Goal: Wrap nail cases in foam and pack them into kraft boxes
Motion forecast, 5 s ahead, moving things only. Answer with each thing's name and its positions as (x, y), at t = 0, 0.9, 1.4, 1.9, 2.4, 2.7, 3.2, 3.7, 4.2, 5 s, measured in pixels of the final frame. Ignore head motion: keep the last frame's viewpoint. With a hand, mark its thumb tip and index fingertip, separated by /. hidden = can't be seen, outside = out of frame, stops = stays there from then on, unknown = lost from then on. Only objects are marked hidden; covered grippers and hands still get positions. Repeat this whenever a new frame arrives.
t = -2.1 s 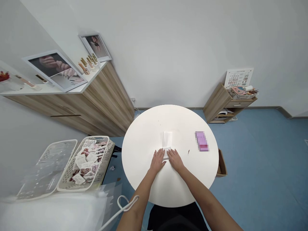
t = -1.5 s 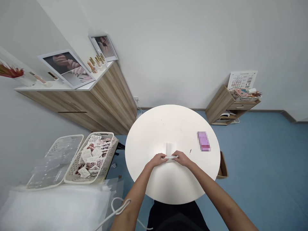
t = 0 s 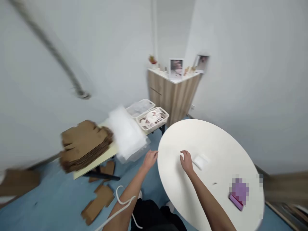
kraft cardboard mailer box: (84, 140) (66, 145) (56, 141) (73, 126) (170, 152) (179, 163) (182, 160) (181, 155) (177, 155) (177, 155)
left hand: (157, 154)/(159, 153) (84, 158)/(77, 158) (66, 153)/(69, 156) (73, 140)/(82, 137) (159, 162)/(167, 161) (164, 172)/(170, 173) (170, 170)/(172, 172) (175, 171)/(175, 174) (172, 172)/(173, 176) (174, 172)/(180, 157)
right hand: (182, 156)/(180, 152) (92, 156)/(93, 153) (90, 146)/(89, 146) (101, 131)/(97, 129) (178, 166)/(174, 159) (180, 181)/(176, 174) (181, 177)/(178, 177) (189, 165)/(187, 164) (189, 158)/(188, 158) (187, 162)/(185, 163)

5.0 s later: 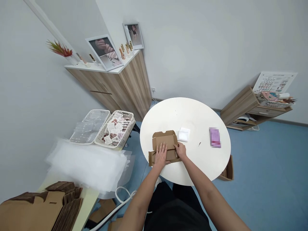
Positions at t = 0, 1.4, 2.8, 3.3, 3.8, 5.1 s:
right hand: (176, 144)/(175, 146) (179, 154)/(177, 152) (178, 151)/(178, 157) (174, 153)/(177, 153) (177, 154)/(177, 154) unknown

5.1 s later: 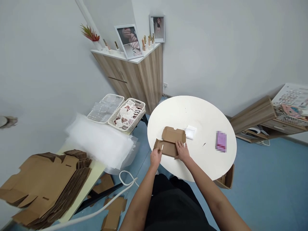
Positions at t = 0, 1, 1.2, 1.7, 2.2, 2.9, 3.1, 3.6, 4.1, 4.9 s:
white foam-wrapped nail case: (191, 132) (191, 132) (191, 132) (191, 132) (191, 132) (191, 132) (191, 132) (191, 132) (188, 136) (175, 145)
kraft cardboard mailer box: (171, 142) (172, 142) (172, 142) (172, 142) (172, 142) (172, 142) (172, 141) (169, 134) (169, 132) (174, 137)
left hand: (161, 151)/(161, 151) (163, 145)/(164, 146) (162, 144)/(163, 144) (157, 147)/(158, 149) (164, 148)/(163, 149) (162, 146)/(164, 143) (167, 150)/(167, 141) (169, 148)/(168, 134) (170, 146)/(168, 132) (176, 151)/(173, 136)

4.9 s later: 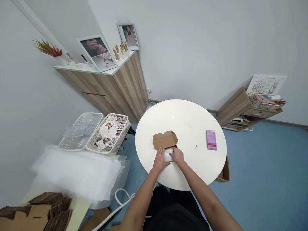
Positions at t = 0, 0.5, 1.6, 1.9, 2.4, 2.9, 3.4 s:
kraft cardboard mailer box: (166, 146) (167, 147) (169, 156) (169, 159) (169, 161) (169, 161) (170, 152)
left hand: (170, 162)/(165, 146) (157, 147)/(153, 141) (160, 156)/(160, 150) (159, 169)/(160, 158) (160, 173)/(159, 161) (160, 173)/(160, 161) (160, 154)/(160, 149)
right hand: (171, 153)/(172, 152) (178, 138)/(179, 139) (182, 153)/(175, 148) (183, 163)/(177, 152) (181, 168)/(179, 156) (179, 170)/(175, 160) (182, 152)/(179, 145)

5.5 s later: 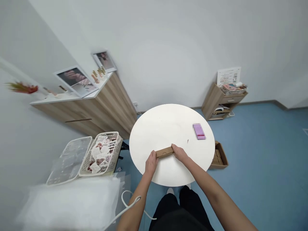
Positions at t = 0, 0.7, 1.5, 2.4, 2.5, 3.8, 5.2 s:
kraft cardboard mailer box: (165, 152) (229, 155) (221, 148) (207, 145) (208, 145) hidden hidden
left hand: (155, 158)/(157, 151) (219, 157)/(219, 151) (220, 154)/(218, 146) (207, 150)/(202, 143) (208, 151)/(203, 144) (205, 192)/(199, 178) (74, 200)/(71, 192)
right hand: (175, 152)/(170, 147) (243, 161)/(239, 151) (229, 150)/(223, 146) (215, 147)/(211, 144) (216, 148)/(212, 144) (193, 172)/(188, 173) (72, 170)/(71, 167)

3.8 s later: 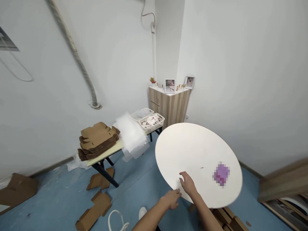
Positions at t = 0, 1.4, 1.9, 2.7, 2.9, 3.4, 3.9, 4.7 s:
clear hinged plastic case: hidden (140, 113) (139, 111) (157, 117) (169, 122) (182, 135) (176, 148) (169, 140)
left hand: (177, 206)/(183, 194) (130, 125)/(132, 122) (133, 123)/(135, 120) (158, 119)/(162, 119) (169, 126)/(173, 125) (177, 133)/(181, 136) (170, 142)/(170, 144) (142, 130)/(145, 127)
right hand: (182, 179)/(178, 175) (138, 115)/(139, 114) (140, 112)/(141, 112) (159, 121)/(161, 119) (168, 127)/(171, 125) (187, 141)/(185, 140) (185, 154)/(183, 156) (149, 122)/(150, 122)

